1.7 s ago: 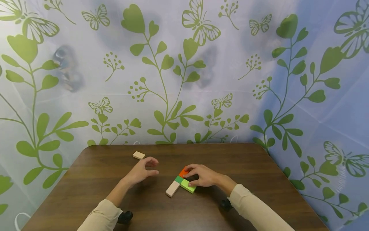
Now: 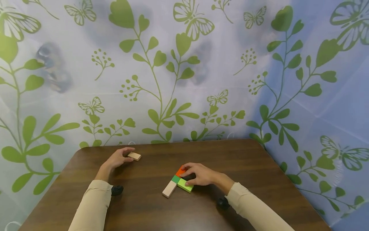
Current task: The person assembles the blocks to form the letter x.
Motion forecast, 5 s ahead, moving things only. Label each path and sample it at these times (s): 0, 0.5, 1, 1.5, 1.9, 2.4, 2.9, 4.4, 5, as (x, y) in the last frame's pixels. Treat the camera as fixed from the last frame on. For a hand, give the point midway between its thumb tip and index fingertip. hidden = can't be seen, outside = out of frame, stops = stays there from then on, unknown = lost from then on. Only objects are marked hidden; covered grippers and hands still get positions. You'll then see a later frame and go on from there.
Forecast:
plain wooden block: (134, 156) (134, 157) (134, 159) (141, 162) (143, 163) (153, 167) (157, 169) (165, 176) (166, 175)
left hand: (136, 155) (135, 159) (135, 160) (142, 163) (144, 164) (153, 168) (159, 169) (166, 176) (167, 175)

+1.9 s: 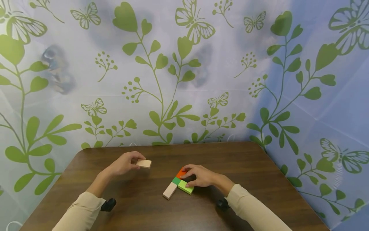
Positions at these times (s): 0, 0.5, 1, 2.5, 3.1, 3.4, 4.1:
plain wooden block: (144, 164) (153, 168) (158, 170) (166, 177) stops
left hand: (145, 165) (154, 169) (159, 170) (167, 177) stops

